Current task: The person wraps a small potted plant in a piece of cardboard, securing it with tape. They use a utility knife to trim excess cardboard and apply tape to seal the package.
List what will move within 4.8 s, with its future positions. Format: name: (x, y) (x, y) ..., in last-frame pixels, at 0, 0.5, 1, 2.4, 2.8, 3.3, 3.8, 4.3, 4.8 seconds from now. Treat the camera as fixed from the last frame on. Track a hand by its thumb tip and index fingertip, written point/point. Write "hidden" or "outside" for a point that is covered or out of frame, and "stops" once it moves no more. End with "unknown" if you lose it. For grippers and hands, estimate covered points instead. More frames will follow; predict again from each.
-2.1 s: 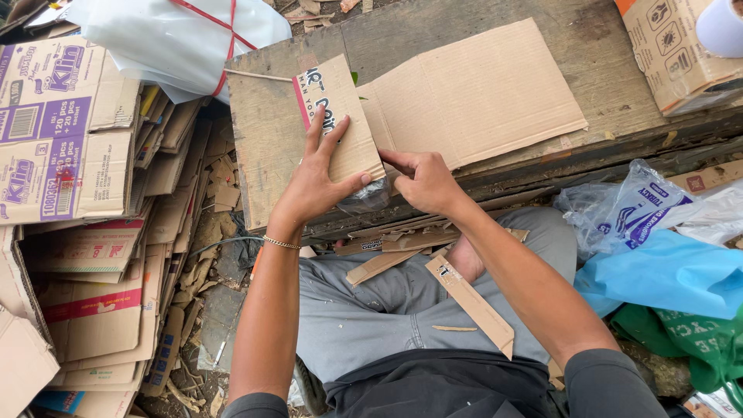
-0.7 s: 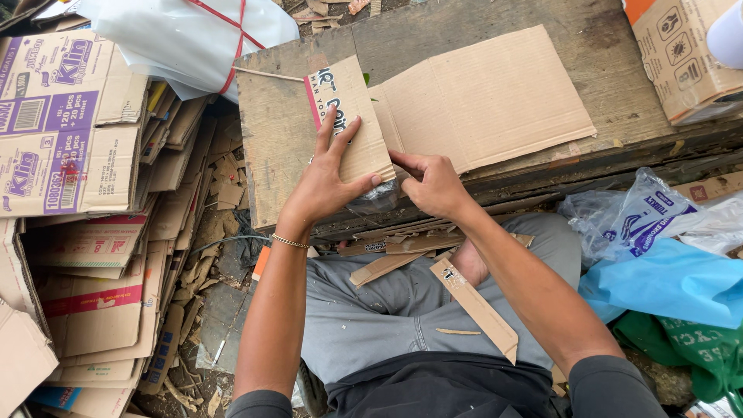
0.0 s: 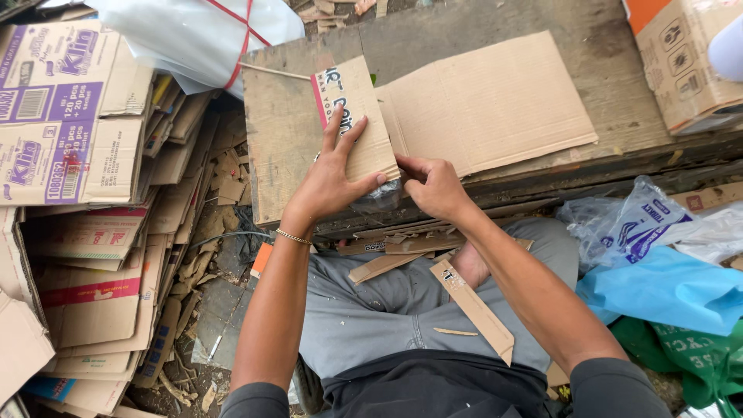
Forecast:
long brown cardboard sheet: (450, 114) (440, 125) (432, 127) (401, 137) (392, 137) (398, 137) (400, 135) (389, 136) (386, 137)
utility knife blade: hidden (391, 162) (381, 164) (421, 158) (419, 173) (409, 165) stops
left hand: (383, 181)/(363, 117) (373, 192)/(344, 129) (340, 196)/(307, 148) (319, 202)/(273, 187) (314, 204)/(249, 220) (328, 228)/(319, 214) (326, 221)/(328, 208) stops
right hand: (411, 181)/(395, 155) (399, 161)/(382, 141) (387, 173)/(373, 151) (422, 156)/(432, 151) (423, 177)/(431, 170) (411, 167)/(425, 171) (408, 167)/(421, 171) stops

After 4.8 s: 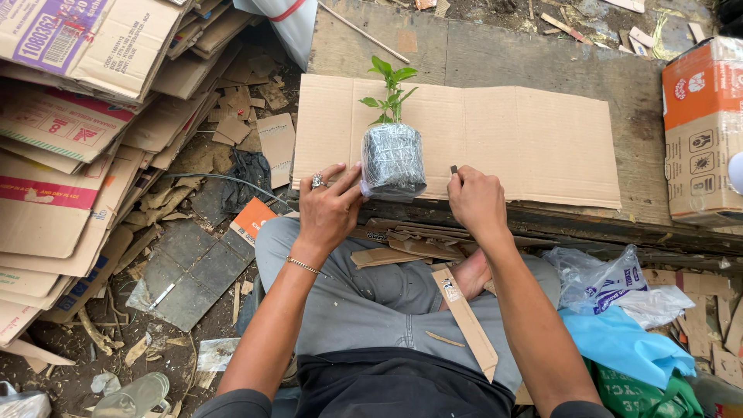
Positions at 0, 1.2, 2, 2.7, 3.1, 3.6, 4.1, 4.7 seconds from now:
utility knife blade: (455, 172) (456, 171) (453, 168) (453, 176) (452, 179) (453, 185) (453, 199) (437, 259)
left hand: (361, 197)/(364, 185) (374, 199)/(363, 185) stops
right hand: (454, 173)/(458, 182) (458, 174)/(460, 185) (453, 171)/(458, 181) (452, 179)/(457, 189) (452, 183)/(457, 191) (453, 189)/(457, 197) (454, 203)/(459, 210) (439, 261)/(447, 267)

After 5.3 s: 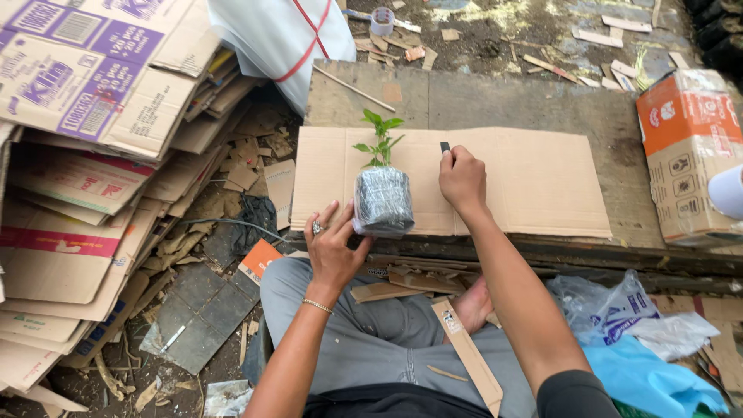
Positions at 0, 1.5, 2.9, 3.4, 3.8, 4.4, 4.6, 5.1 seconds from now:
utility knife blade: (446, 147) hidden (440, 132) (439, 139) (439, 150) (442, 169) (443, 177) (444, 189)
right hand: (448, 152)/(448, 162) (451, 123)/(457, 128) (445, 134)/(448, 141) (444, 141)/(449, 152) (445, 153)/(450, 167) (445, 171)/(451, 183) (446, 178)/(453, 190) (446, 191)/(454, 203)

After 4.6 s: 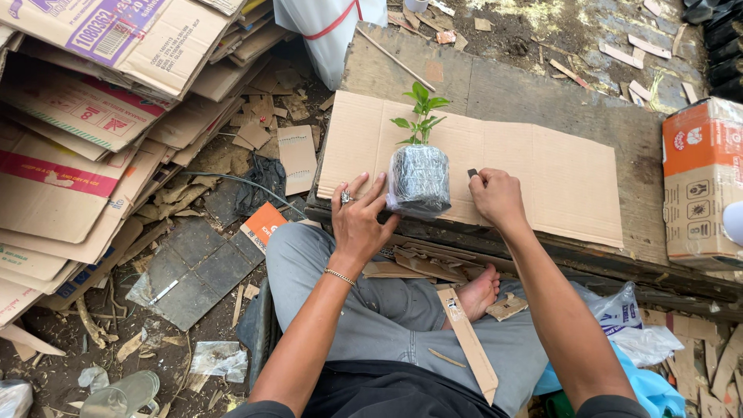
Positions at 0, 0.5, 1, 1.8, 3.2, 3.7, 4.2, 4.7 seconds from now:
long brown cardboard sheet: (467, 170) (468, 170) (469, 170) (473, 171) (464, 172) (467, 173) (474, 180) (479, 185)
utility knife blade: (472, 174) (472, 186) (473, 193) (492, 182) (468, 147) (468, 206) (483, 255) (503, 255)
left hand: (396, 216)/(392, 193) (396, 216)/(392, 196) (395, 216)/(391, 196) (395, 218)/(389, 199) (392, 221)/(388, 196) (390, 220)/(383, 203) (377, 221)/(371, 174) (441, 205)/(442, 178)
right hand: (476, 176)/(479, 189) (475, 188)/(479, 201) (475, 195)/(479, 209) (494, 185)/(497, 203) (473, 151)/(473, 161) (470, 207)/(474, 217) (481, 256)/(472, 261) (511, 250)/(502, 247)

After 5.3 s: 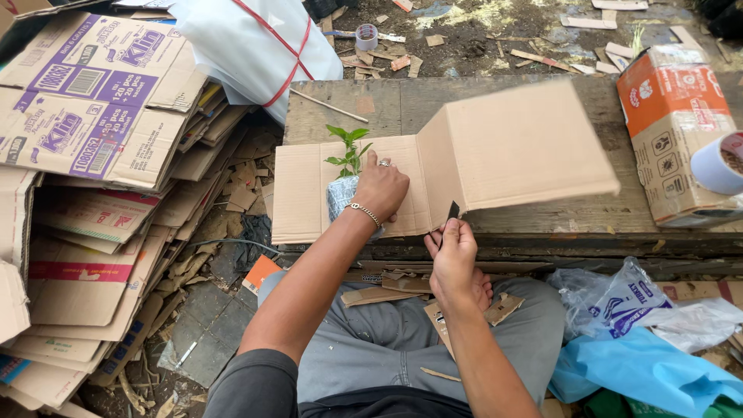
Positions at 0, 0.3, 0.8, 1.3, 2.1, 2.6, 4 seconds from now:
long brown cardboard sheet: (441, 168) (437, 166) (440, 167) (426, 177) (434, 174) (431, 170) (440, 168)
utility knife blade: (453, 214) (448, 211) (468, 225) (590, 190) (595, 197) stops
right hand: (455, 224)/(444, 228) (448, 219)/(438, 222) (471, 235)/(465, 240) (587, 198)/(605, 197) (474, 213)/(474, 203) (448, 177)/(444, 174) (543, 192)/(515, 176)

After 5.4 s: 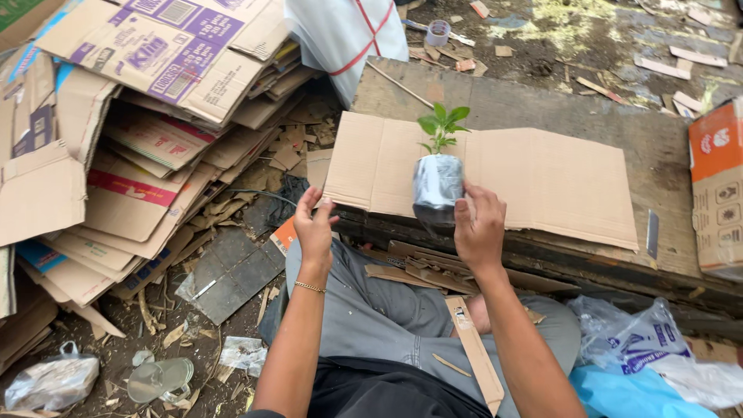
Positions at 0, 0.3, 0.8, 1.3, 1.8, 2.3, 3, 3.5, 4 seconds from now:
long brown cardboard sheet: (478, 178) (486, 176) (494, 180) (498, 183) (496, 183) (499, 183) (507, 183) (512, 159) (508, 160)
small plant in plastic-wrapped pot: (439, 174) (450, 175) (445, 177) (399, 167) (399, 167) (401, 168) (407, 166) (456, 192) (448, 207)
left hand: (325, 198)/(315, 187) (335, 196)/(327, 182) (363, 198)/(368, 200) (366, 212)/(368, 207) (352, 180)/(365, 188) (364, 181)/(372, 189) (374, 185)/(372, 178) (445, 182)/(405, 166) (442, 168)/(404, 155)
right hand: (458, 198)/(466, 182) (469, 193)/(478, 191) (461, 190)/(470, 190) (411, 178)/(421, 182) (410, 178)/(420, 180) (412, 178)/(426, 172) (418, 185)/(435, 169) (481, 173)/(455, 194) (466, 172)/(457, 162)

